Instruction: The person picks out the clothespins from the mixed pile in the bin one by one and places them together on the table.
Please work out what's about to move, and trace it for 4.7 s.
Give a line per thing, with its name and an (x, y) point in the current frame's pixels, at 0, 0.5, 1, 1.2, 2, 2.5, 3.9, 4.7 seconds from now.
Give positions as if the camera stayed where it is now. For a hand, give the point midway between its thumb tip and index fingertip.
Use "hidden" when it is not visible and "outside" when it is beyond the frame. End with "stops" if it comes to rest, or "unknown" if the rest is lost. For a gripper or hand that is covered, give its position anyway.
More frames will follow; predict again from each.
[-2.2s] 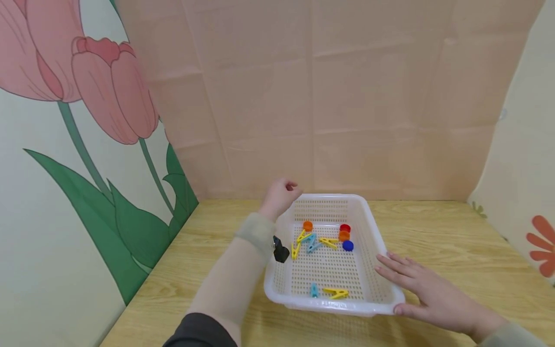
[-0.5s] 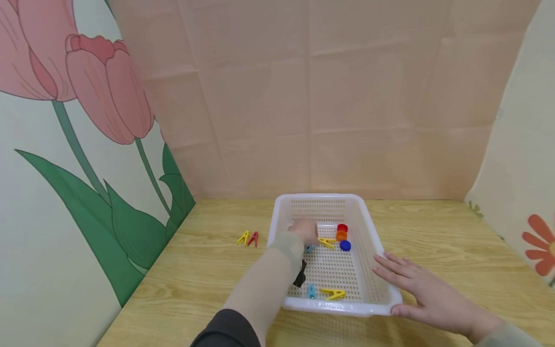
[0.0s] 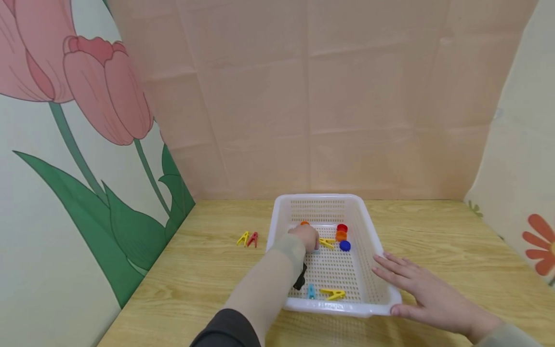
pale blue clothespin: hidden (317, 253) (317, 255) (318, 257) (320, 251) (322, 249) (335, 222) (291, 208)
left hand: (325, 249) (329, 249) (330, 249) (328, 252) (325, 258) (326, 250) (340, 224) (298, 209)

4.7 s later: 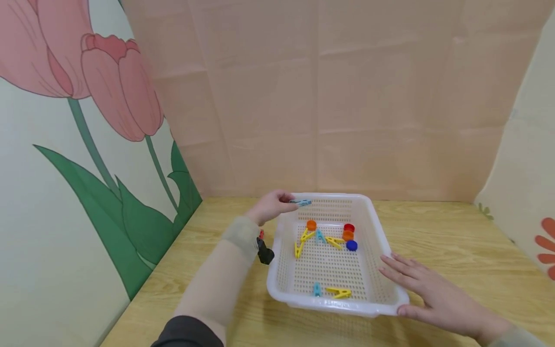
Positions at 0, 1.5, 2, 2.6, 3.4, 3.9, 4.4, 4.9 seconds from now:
pale blue clothespin: (302, 202) (237, 209) (237, 220) (242, 228) (244, 232) stops
left hand: (307, 204) (246, 213) (247, 223) (252, 229) (254, 233) (252, 231) (251, 226) (261, 206)

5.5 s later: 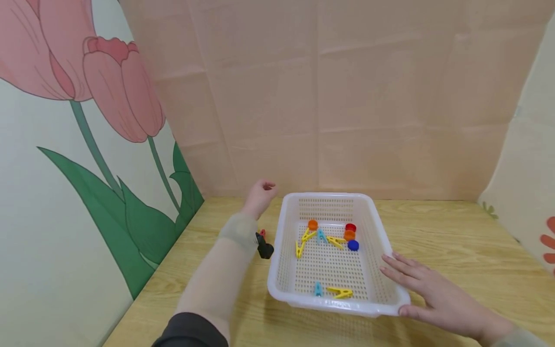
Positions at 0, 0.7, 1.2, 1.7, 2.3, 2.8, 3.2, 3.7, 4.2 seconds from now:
left hand: (288, 187) (328, 189) (342, 203) (350, 230) (353, 245) (356, 245) (349, 247) (347, 244) (343, 246)

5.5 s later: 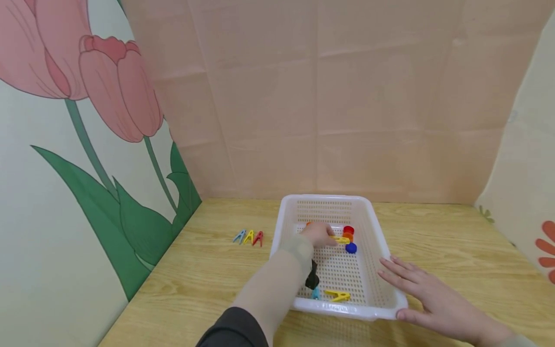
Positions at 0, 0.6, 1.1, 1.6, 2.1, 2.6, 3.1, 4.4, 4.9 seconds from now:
yellow clothespin: (341, 239) (345, 233) (338, 222) (320, 211) (287, 203) (253, 206) (239, 215) (230, 235) (232, 234)
left hand: (346, 242) (350, 235) (344, 226) (326, 214) (294, 206) (261, 209) (245, 219) (238, 238) (241, 240)
right hand: (398, 295) (398, 295) (398, 295) (397, 299) (394, 308) unknown

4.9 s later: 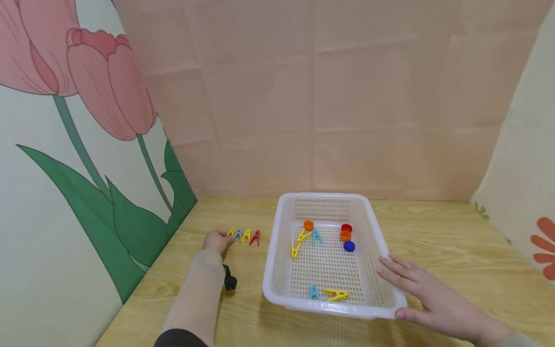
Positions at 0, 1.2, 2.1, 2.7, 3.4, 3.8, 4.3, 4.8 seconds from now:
left hand: (240, 238) (249, 212) (303, 192) (328, 202) (332, 224) (333, 236) stops

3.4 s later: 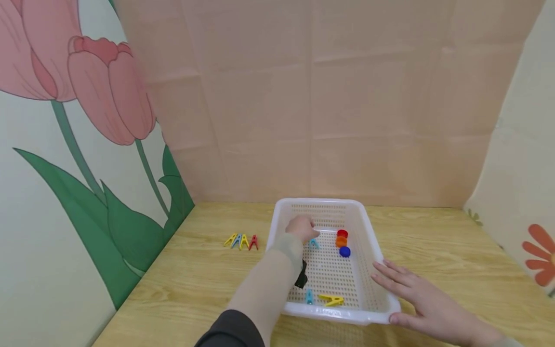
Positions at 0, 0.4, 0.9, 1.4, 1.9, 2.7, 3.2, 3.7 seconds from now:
turquoise clothespin: (314, 243) (316, 244) (318, 246) (320, 247) (323, 249) (325, 244) (332, 235) hidden
left hand: (327, 231) (329, 244) (331, 248) (327, 248) (331, 254) (330, 248) (338, 237) unknown

